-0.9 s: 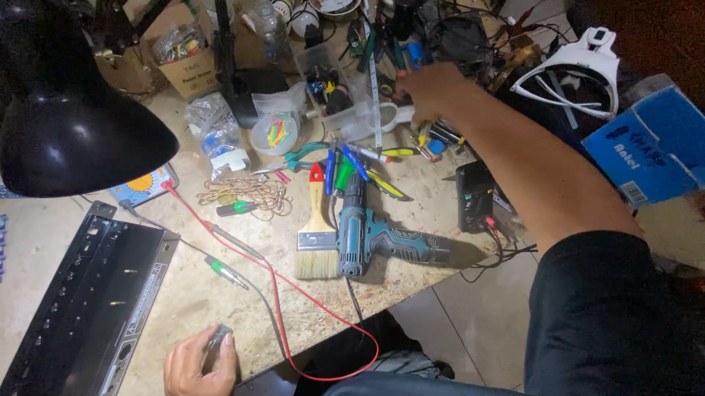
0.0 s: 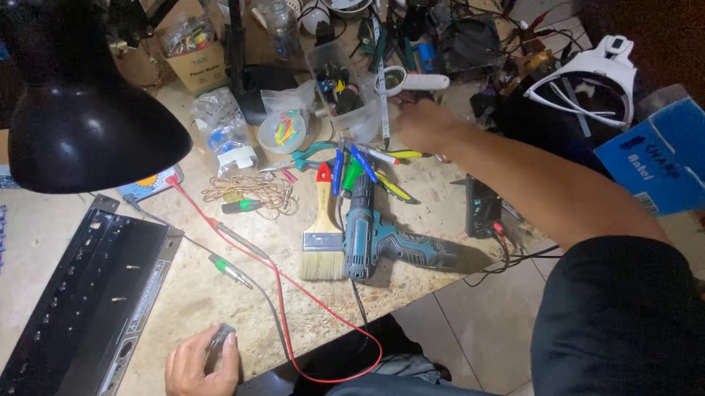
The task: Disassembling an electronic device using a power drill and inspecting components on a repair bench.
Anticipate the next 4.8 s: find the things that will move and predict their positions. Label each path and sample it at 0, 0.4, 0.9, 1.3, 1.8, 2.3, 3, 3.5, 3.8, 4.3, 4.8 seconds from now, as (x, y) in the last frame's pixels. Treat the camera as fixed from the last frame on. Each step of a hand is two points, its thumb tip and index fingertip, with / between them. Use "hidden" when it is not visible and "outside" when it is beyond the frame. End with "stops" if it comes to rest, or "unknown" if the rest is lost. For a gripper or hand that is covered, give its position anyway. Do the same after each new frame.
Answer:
coiled copper cable with green plug: (253, 196) (253, 196) (253, 196) (253, 196) (253, 196) (253, 196) (239, 200) (230, 218) (280, 136) (327, 84) (326, 53)
clear rectangular plastic parts box: (335, 81) (335, 81) (335, 81) (335, 81) (335, 81) (335, 81) (335, 81) (335, 81) (335, 81) (335, 81) (330, 45)
right hand: (401, 130)/(406, 125) (410, 132)/(409, 133) (409, 137)/(408, 133) (409, 128)/(405, 129) (414, 130)/(413, 129) (411, 131)/(410, 120) (246, 200)/(234, 190) (257, 216)/(242, 216) (280, 147)/(278, 135) (318, 108)/(333, 63) (317, 71)/(338, 30)

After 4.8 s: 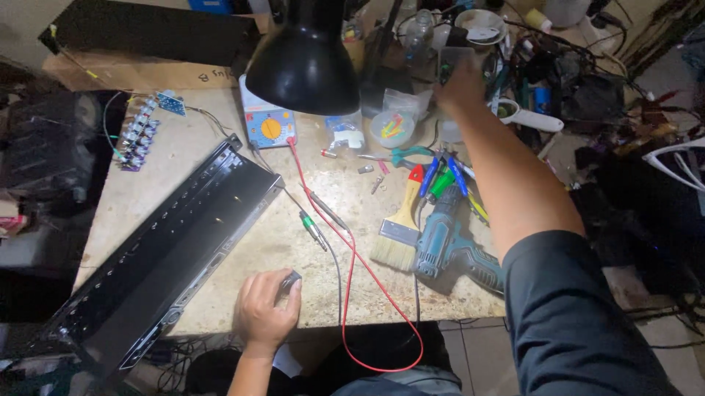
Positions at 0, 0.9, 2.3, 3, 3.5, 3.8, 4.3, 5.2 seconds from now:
teal cordless drill: (452, 242) (452, 242) (452, 242) (452, 242) (453, 248) (495, 298) (527, 194) (502, 133)
coiled copper cable with green plug: (448, 73) (454, 83) (468, 87) stops
clear rectangular plastic parts box: (456, 66) (454, 77) (475, 88) stops
round plastic tub with bag of colorful pieces: (392, 126) (392, 126) (387, 129) (424, 117) stops
right hand: (434, 86)/(466, 56) (443, 103)/(469, 69) (382, 150)/(388, 130) (445, 138)/(438, 118) (469, 276)/(456, 237) (524, 323)/(498, 276) (550, 212)/(537, 177) (511, 142)/(505, 124)

